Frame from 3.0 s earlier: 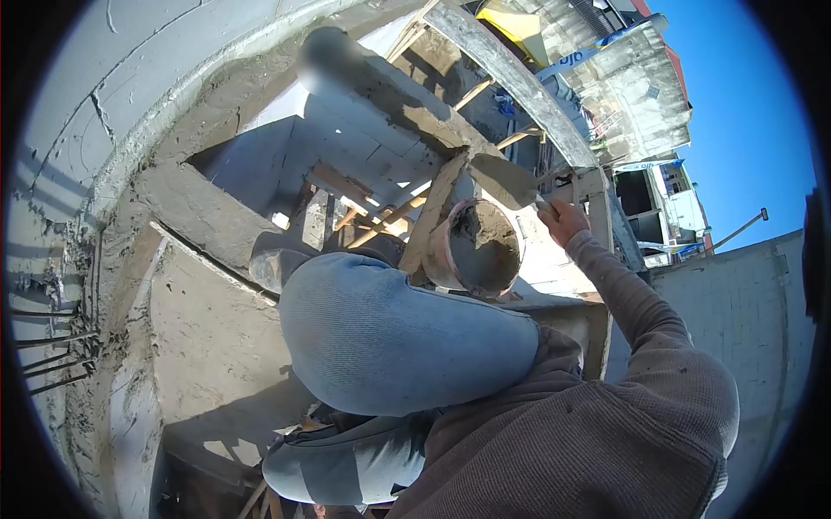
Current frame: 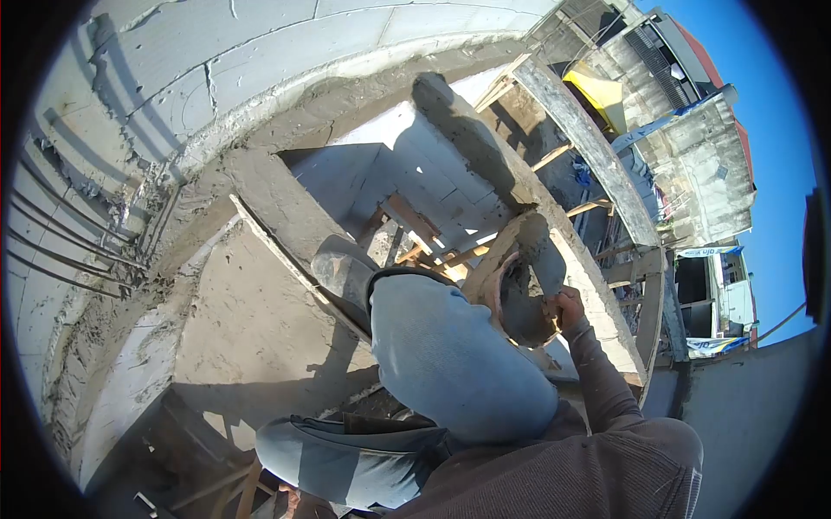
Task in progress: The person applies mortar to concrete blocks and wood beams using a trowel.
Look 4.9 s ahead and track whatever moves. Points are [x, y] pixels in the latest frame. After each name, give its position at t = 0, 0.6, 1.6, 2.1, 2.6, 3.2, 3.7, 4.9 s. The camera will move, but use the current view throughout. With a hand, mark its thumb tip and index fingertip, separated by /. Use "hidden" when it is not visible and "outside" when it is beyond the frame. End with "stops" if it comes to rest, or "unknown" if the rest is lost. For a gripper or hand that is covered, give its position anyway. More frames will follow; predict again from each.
metal trowel with wooden handle: [545, 266] [213, 225] [185, 274] [182, 276] [170, 269] [172, 300] [164, 295] [176, 279]
right hand: [553, 297]/[546, 301] [258, 237]/[262, 245] [198, 278]/[205, 273] [193, 272]/[203, 268] [181, 265]/[194, 266] [187, 302]/[194, 297] [175, 288]/[185, 287] [193, 278]/[196, 265]

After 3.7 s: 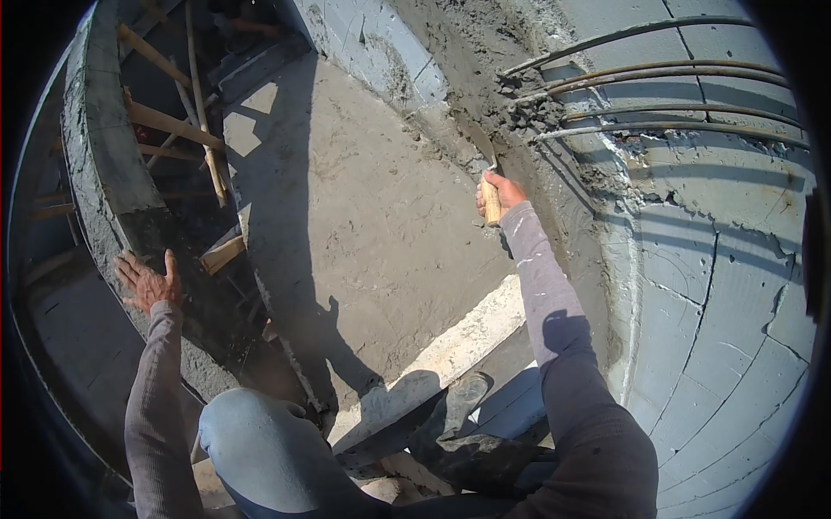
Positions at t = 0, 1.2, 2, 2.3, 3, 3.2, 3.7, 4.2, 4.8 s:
metal trowel with wooden handle: [480, 147] [494, 172] [475, 153] [491, 169] [472, 133] [464, 150] [463, 141] [457, 155] [501, 172]
right hand: [485, 170]/[481, 186] [491, 203]/[503, 208] [475, 176]/[477, 187] [476, 200]/[476, 213] [470, 169]/[481, 177] [469, 185]/[474, 194] [463, 157]/[463, 169] [455, 184]/[457, 196] [503, 193]/[501, 207]

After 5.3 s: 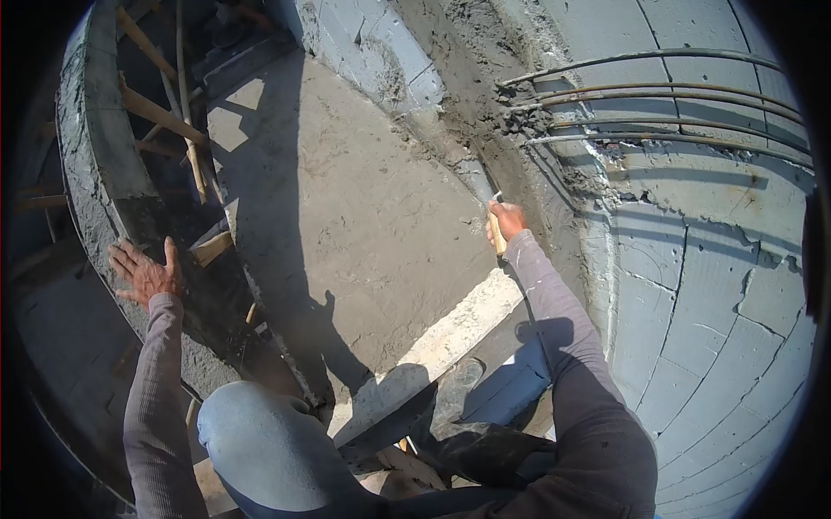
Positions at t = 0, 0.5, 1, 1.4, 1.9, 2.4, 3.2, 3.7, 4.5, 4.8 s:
metal trowel with wooden handle: [483, 176] [504, 188] [575, 329] hidden hidden hidden outside outside outside outside
right hand: [490, 201]/[490, 214] [500, 214]/[501, 226] [567, 367]/[568, 378] [514, 459]/[512, 464] [492, 459]/[491, 462] outside outside outside outside outside

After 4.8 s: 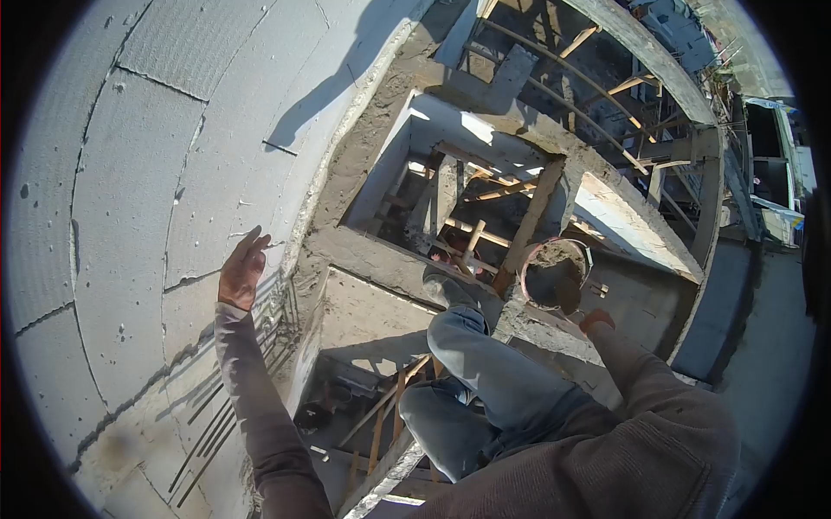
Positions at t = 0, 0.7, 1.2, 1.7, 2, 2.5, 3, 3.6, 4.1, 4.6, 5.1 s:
metal trowel with wooden handle: [569, 296] [573, 308] [572, 301] [560, 282] [541, 278] [543, 273] [549, 268] [540, 250] [492, 189] [391, 211] [496, 193]
left hand: [260, 261]/[256, 230] [185, 244]/[179, 211] [219, 263]/[212, 243] [386, 321]/[364, 271] unknown
right hand: [583, 325]/[591, 322] [576, 344]/[585, 348] [568, 331]/[571, 335] [569, 306]/[570, 307] [545, 300]/[546, 302] [543, 286]/[536, 296] [545, 280]/[535, 288] [536, 284]/[535, 285] [488, 235]/[489, 228] [382, 242]/[384, 237] [473, 217]/[482, 212]

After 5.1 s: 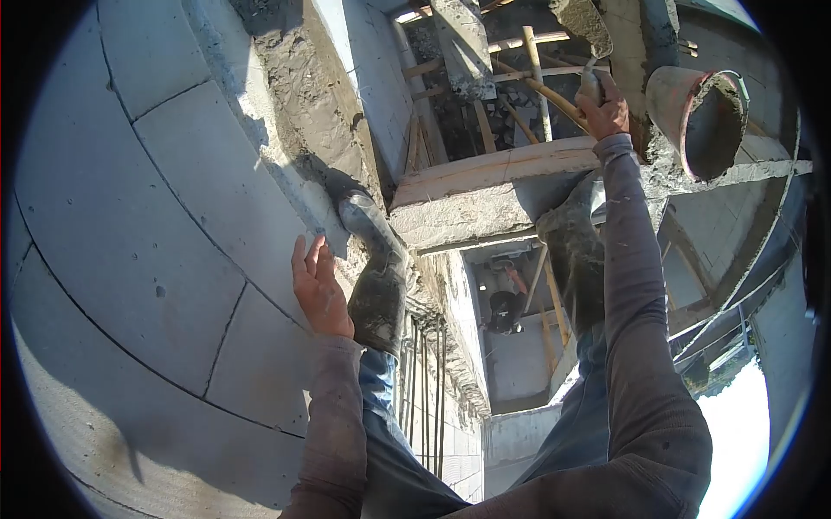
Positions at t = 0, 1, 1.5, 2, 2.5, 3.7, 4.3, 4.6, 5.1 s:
metal trowel with wooden handle: [587, 31] [432, 153] [727, 168] [702, 150] [708, 143] [753, 166] [601, 149] [446, 163] [421, 158]
left hand: [322, 247]/[303, 237] [316, 228]/[299, 219] [429, 233]/[408, 216] [709, 142]/[681, 124] [718, 134]/[688, 126] [666, 140]/[645, 140] [383, 240]/[396, 223] [322, 257]/[332, 234] [229, 255]/[237, 231]
right hand: [577, 98]/[583, 77] [423, 206]/[436, 197] [744, 220]/[748, 214] [720, 175]/[723, 169] [720, 182]/[720, 183] [737, 180]/[743, 165] [637, 163]/[633, 139] [493, 158]/[482, 136] [457, 147]/[452, 135]

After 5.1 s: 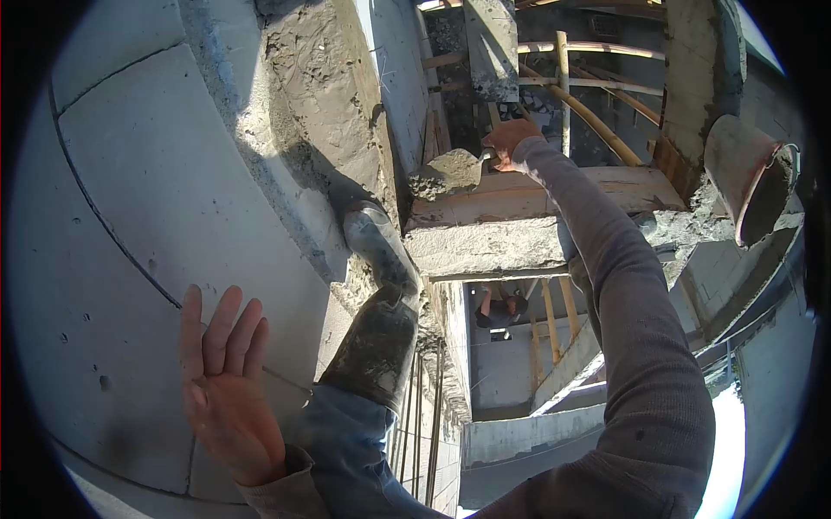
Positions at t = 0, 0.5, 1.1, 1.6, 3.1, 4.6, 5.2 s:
metal trowel with wooden handle: [452, 171] [477, 130] [543, 106] [498, 130] [421, 196] [453, 183] [418, 211]
left hand: [183, 384]/[199, 296] [434, 271]/[426, 260] [517, 204]/[497, 197] [525, 197]/[496, 173] unknown
right hand: [499, 164]/[493, 148] [529, 143]/[523, 122] [580, 147]/[575, 125] [551, 155]/[547, 129] [456, 204]/[458, 204] [494, 221]/[495, 214] [446, 243]/[441, 227]

